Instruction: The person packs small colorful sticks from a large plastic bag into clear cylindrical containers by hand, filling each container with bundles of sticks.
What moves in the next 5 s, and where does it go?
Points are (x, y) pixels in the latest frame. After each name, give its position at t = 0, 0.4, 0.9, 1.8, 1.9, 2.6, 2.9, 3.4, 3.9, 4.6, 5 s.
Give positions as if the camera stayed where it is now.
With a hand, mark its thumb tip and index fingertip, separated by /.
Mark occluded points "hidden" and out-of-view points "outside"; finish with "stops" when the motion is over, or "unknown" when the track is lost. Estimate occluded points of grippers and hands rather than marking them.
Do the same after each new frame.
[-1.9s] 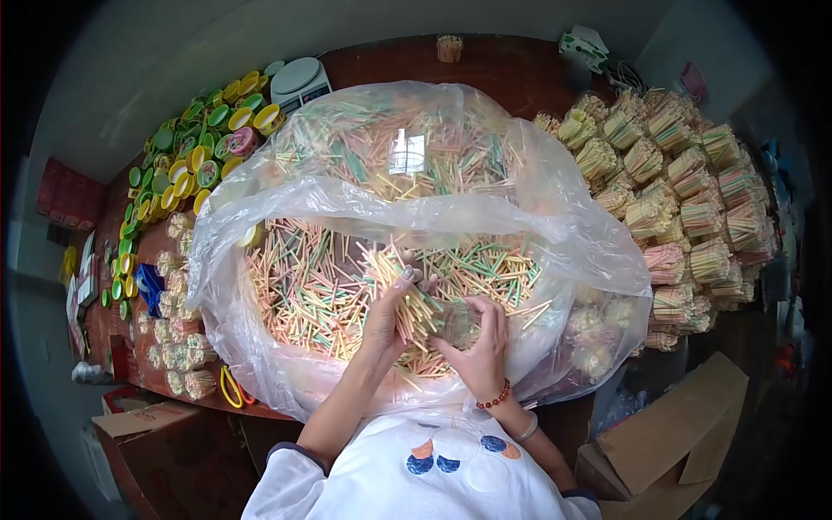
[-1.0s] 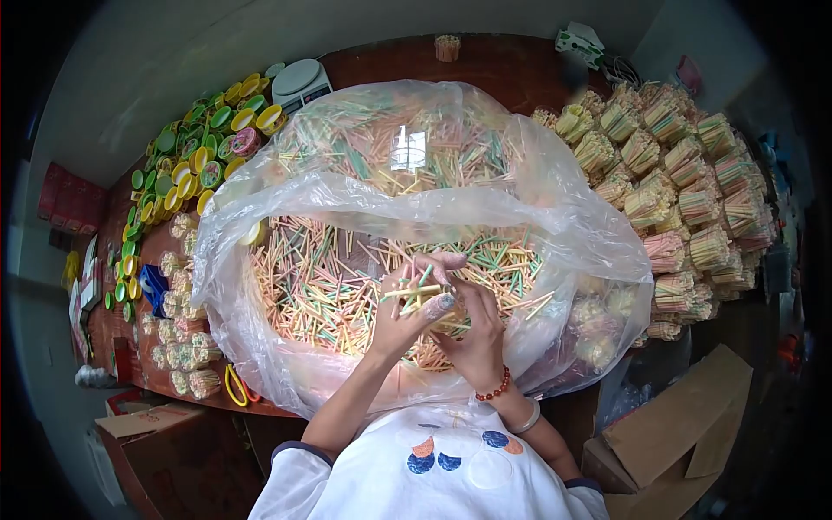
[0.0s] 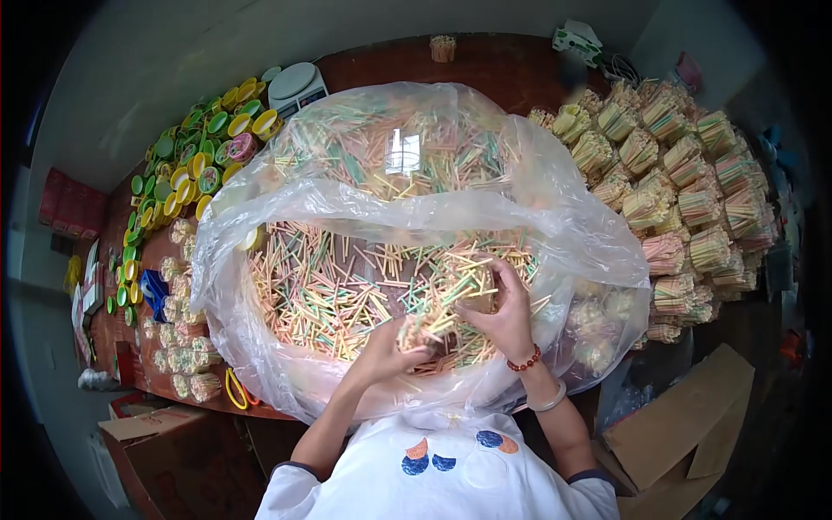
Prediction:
clear cylindrical container: (474, 287) (473, 270) (455, 291) (497, 263) (502, 264) (484, 289) (466, 299) (455, 302) (454, 308) (456, 323) (456, 294)
left hand: (432, 354)/(423, 325) (391, 286)/(394, 268) (453, 273)/(445, 263) (448, 336)/(458, 275) (450, 327)/(461, 282) (404, 272)/(414, 253) (449, 278)/(458, 260) (467, 313)/(456, 257) (446, 303)/(458, 259) (430, 324)/(433, 301) (389, 304)/(389, 284)
right hand: (458, 306)/(478, 261) (455, 283)/(472, 242) (428, 306)/(455, 261) (478, 289)/(490, 240) (482, 287)/(492, 239) (458, 313)/(473, 266) (436, 319)/(462, 267) (435, 312)/(480, 252) (428, 316)/(470, 260) (452, 313)/(449, 302) (444, 295)/(451, 274)

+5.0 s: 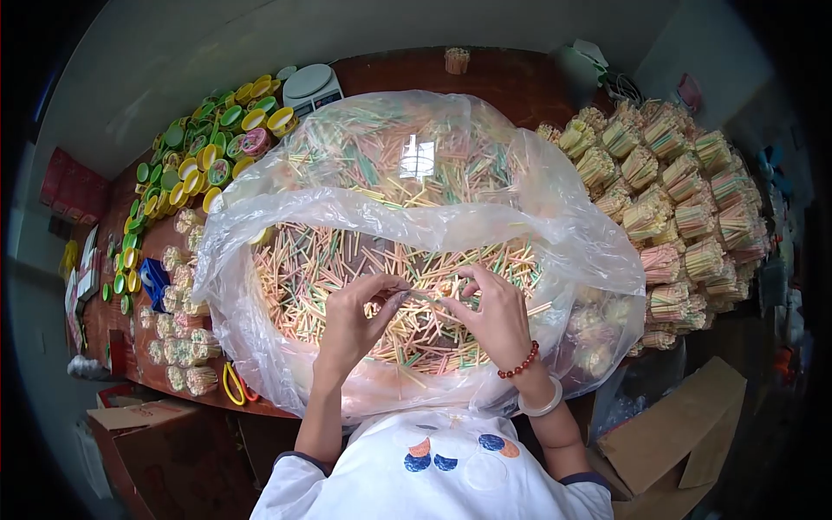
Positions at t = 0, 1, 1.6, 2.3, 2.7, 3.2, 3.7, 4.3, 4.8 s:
clear cylindrical container: (465, 295) (465, 298) (467, 308) (465, 306) (410, 302) (146, 239) (154, 240) (167, 242) (167, 242)
clear cylindrical container: hidden hidden hidden hidden hidden hidden hidden (496, 295) (584, 248)
left hand: (401, 301)/(402, 282) (448, 308)/(456, 278) (436, 330)/(439, 308) (420, 328)/(422, 309) (407, 332)/(386, 270) (149, 235)/(131, 227) (167, 203)/(168, 198) (441, 294)/(452, 280) (500, 327)/(519, 265)
right hand: (453, 296)/(461, 276) (469, 296)/(469, 281) (463, 316)/(460, 300) (442, 319)/(463, 278) (404, 325)/(426, 268) (500, 305)/(510, 278) (451, 171)/(419, 151) (485, 323)/(487, 277) (556, 253)/(596, 213)

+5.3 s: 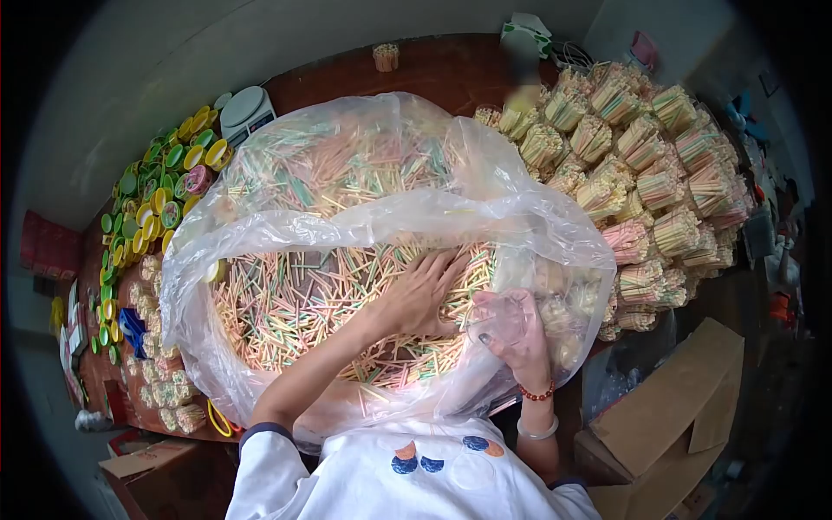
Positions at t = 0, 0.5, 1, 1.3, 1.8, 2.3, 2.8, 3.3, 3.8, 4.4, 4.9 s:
clear cylindrical container: (499, 320) (470, 323) (418, 324) (441, 302) (456, 304) (407, 300) (464, 297) (447, 310) (405, 316) (419, 310) (452, 287)
bunch of colorful sticks: hidden (390, 279) (396, 307) (435, 287) (457, 294) hidden hidden hidden hidden hidden hidden
left hand: (455, 325)/(466, 253) (405, 301)/(398, 280) (417, 306)/(406, 273) (377, 345)/(364, 264) (398, 309)/(423, 279) (359, 277)/(375, 270) (366, 349)/(372, 280) (374, 298)/(365, 282) (357, 287)/(344, 256) (340, 306)/(372, 260) (429, 367)/(419, 300)
right hand: (482, 344)/(499, 295) (443, 341)/(472, 297) (384, 337)/(410, 290) (411, 318)/(442, 273) (429, 322)/(455, 278) (391, 323)/(407, 273) (440, 318)/(464, 274) (419, 331)/(442, 287) (383, 340)/(398, 290) (389, 329)/(406, 278) (431, 307)/(447, 260)

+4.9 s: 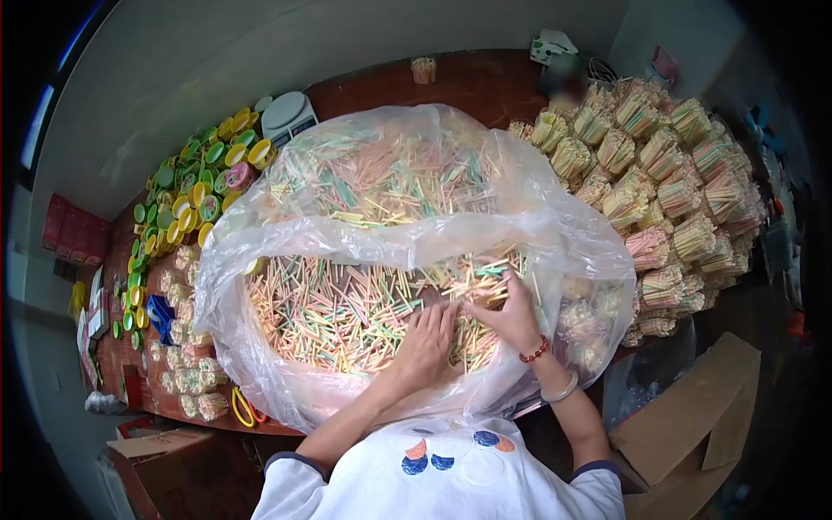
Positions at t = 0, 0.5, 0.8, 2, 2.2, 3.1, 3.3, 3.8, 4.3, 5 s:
clear cylindrical container: (486, 287) (472, 279) (457, 297) (466, 311) (456, 302) (438, 329) (457, 320) (463, 318) (485, 319) (461, 321)
left hand: (460, 366)/(454, 300) (416, 341)/(419, 314) (412, 295)/(414, 278) (408, 306)/(410, 265) (398, 321)/(389, 279) (433, 350)/(419, 282) (400, 350)/(394, 288) (393, 328)/(394, 282) (449, 336)/(432, 288) (417, 318)/(431, 296)
right hand: (466, 305)/(483, 262) (460, 299)/(475, 258) (444, 316)/(463, 273) (444, 303)/(448, 287) (437, 306)/(462, 268) (426, 339)/(442, 293) (436, 333)/(459, 292) (451, 328)/(468, 287) (468, 334)/(487, 294) (443, 338)/(460, 294)

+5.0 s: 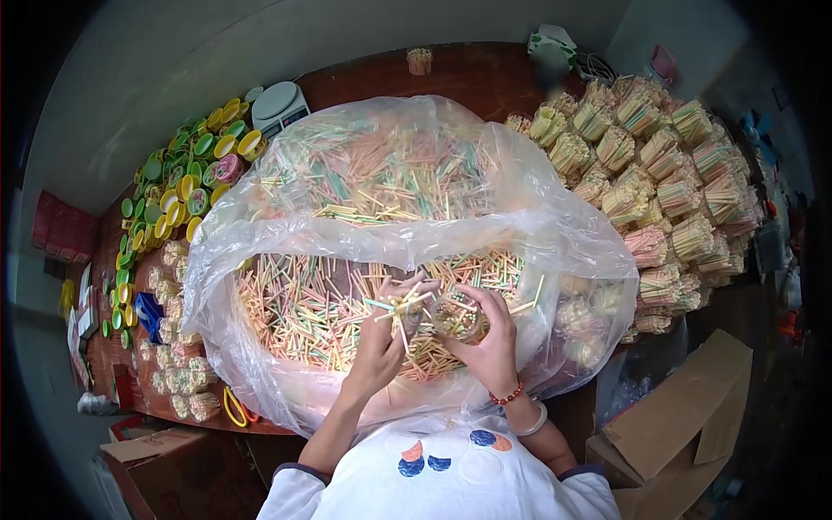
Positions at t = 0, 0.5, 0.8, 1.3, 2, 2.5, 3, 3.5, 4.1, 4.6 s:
clear cylindrical container: (459, 318) (452, 311) (455, 314) (452, 319) (439, 320) (463, 295) (415, 307) (176, 355) (176, 347) (178, 353)
clear cylindrical container: hidden hidden hidden hidden hidden hidden hidden hidden (464, 193) (460, 276)
left hand: (415, 316)/(429, 293) (389, 299)/(394, 272) (382, 305)/(391, 284) (415, 306)/(418, 295) (407, 313)/(397, 263) (388, 320)/(383, 277) (407, 334)/(382, 272) (181, 358)/(153, 350) (177, 335)/(152, 317) (362, 262)/(359, 239)
right hand: (441, 336)/(458, 290) (434, 325)/(454, 282) (441, 327)/(459, 284) (438, 329)/(453, 290) (422, 335)/(443, 287) (453, 318)/(463, 261) (406, 329)/(416, 254) (399, 292)/(396, 251) (472, 212)/(467, 175) (443, 312)/(444, 262)

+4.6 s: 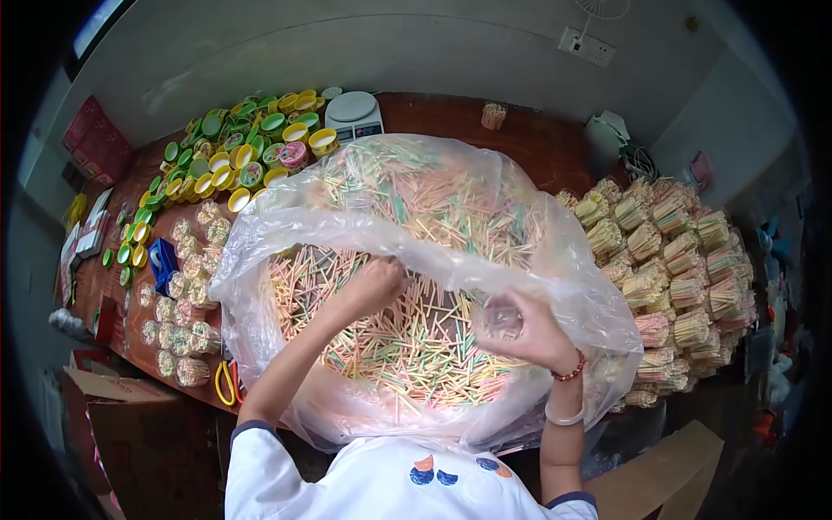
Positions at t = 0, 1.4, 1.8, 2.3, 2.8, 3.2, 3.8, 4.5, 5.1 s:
clear cylindrical container: (501, 320) (503, 344) (490, 351) (477, 356) (492, 361) (487, 363) (454, 363) (454, 357) (451, 356)
left hand: (403, 285)/(404, 263) (467, 290)/(476, 268) (455, 314)/(460, 302) (484, 350)/(484, 335) (422, 392)/(431, 326) (421, 389)/(430, 352) (435, 342)/(433, 325) (428, 373)/(435, 323) (408, 332)/(398, 279)
right hand: (480, 347)/(488, 304) (485, 354)/(515, 323) (470, 361)/(495, 333) (449, 361)/(491, 330) (464, 365)/(509, 338) (465, 370)/(499, 341) (434, 374)/(460, 339) (437, 369)/(460, 334) (436, 370)/(465, 334)

